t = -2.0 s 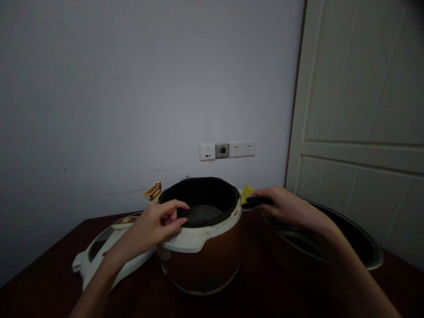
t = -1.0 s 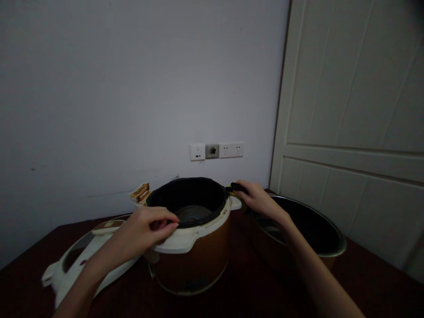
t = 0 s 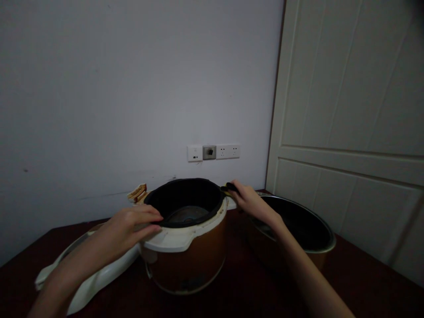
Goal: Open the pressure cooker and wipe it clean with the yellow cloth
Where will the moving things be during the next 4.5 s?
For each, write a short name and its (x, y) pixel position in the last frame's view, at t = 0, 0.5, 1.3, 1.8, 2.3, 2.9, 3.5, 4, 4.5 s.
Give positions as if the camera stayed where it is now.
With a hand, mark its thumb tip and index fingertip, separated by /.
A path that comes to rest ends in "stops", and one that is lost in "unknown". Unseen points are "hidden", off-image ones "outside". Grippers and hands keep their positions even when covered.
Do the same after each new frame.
yellow cloth: (231, 189) (248, 205) (234, 193) (241, 196) (229, 202) (224, 207) (228, 207) (233, 228) (228, 209)
right hand: (231, 192)/(229, 194) (244, 195)/(242, 198) (228, 197)/(233, 206) (237, 191)/(237, 195) (234, 218)/(220, 207) (235, 223)/(220, 215) (237, 225)/(222, 211) (249, 232)/(228, 214) (233, 225)/(221, 212)

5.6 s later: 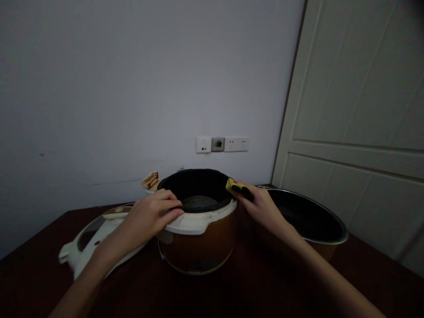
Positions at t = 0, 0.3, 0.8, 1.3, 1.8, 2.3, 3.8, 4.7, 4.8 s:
yellow cloth: (238, 189) (227, 205) (258, 180) (234, 209) (256, 208) (217, 230) (242, 184) (250, 254) (253, 271)
right hand: (235, 193)/(229, 187) (230, 217)/(219, 197) (264, 187)/(252, 175) (246, 221)/(231, 210) (266, 216)/(250, 191) (232, 244)/(214, 227) (245, 186)/(239, 187) (268, 263)/(246, 248) (266, 281)/(244, 268)

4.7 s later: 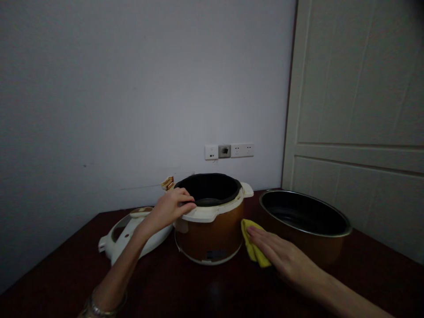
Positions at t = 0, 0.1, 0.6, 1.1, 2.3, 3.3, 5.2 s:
yellow cloth: (254, 243) (258, 260) (268, 286) (273, 267) stops
left hand: (194, 205)/(196, 207) (195, 204)/(196, 206) (176, 192)/(180, 191) (168, 201)/(167, 210) (183, 201)/(182, 208) (177, 196)/(172, 206) (165, 184)/(165, 183)
right hand: (269, 250)/(249, 234) (270, 267)/(249, 255) outside/(249, 281) (253, 162)/(248, 159) (213, 168)/(211, 178) (216, 172)/(216, 183) (258, 220)/(254, 223)

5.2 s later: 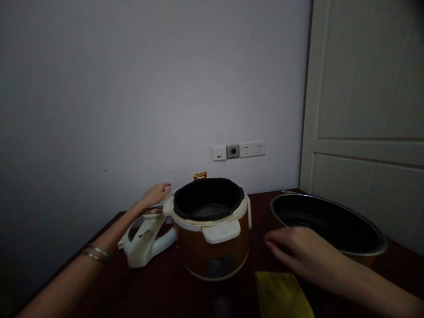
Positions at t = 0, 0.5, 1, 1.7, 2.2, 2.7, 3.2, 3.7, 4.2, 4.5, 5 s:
yellow cloth: (283, 295) (269, 306) (247, 277) (214, 234) (226, 231) (224, 230) (235, 231) (211, 230) (222, 237) (232, 226) (212, 233)
left hand: (171, 189)/(173, 187) (169, 179)/(174, 175) (177, 192)/(184, 189) (190, 207)/(194, 212) (190, 204)/(193, 212) (191, 204)/(194, 211) stops
right hand: (265, 232)/(261, 234) outside/(260, 292) unknown

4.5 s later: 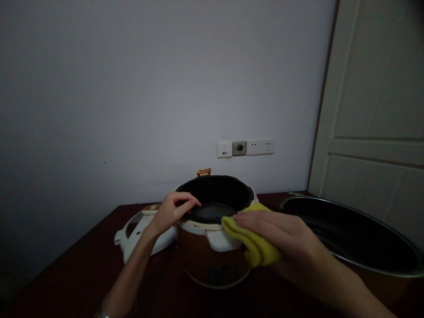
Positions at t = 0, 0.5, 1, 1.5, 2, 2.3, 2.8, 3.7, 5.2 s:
yellow cloth: (253, 238) (223, 243) (246, 211) (261, 191) (264, 209) (267, 224) (256, 207) (255, 207) (269, 167)
right hand: (254, 242)/(231, 229) (220, 255)/(207, 240) unknown

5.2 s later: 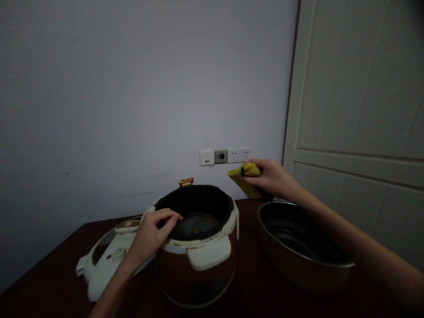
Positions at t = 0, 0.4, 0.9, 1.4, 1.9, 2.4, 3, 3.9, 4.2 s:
yellow cloth: (246, 179) (216, 174) (202, 178) (223, 182) (243, 200) (242, 181) (241, 198) (231, 182) (229, 178)
right hand: (242, 177)/(243, 176) (213, 172)/(214, 173) (203, 179)/(205, 183) (223, 185)/(226, 189) (242, 206)/(246, 209) (240, 182)/(244, 184) (243, 202)/(246, 205) unknown

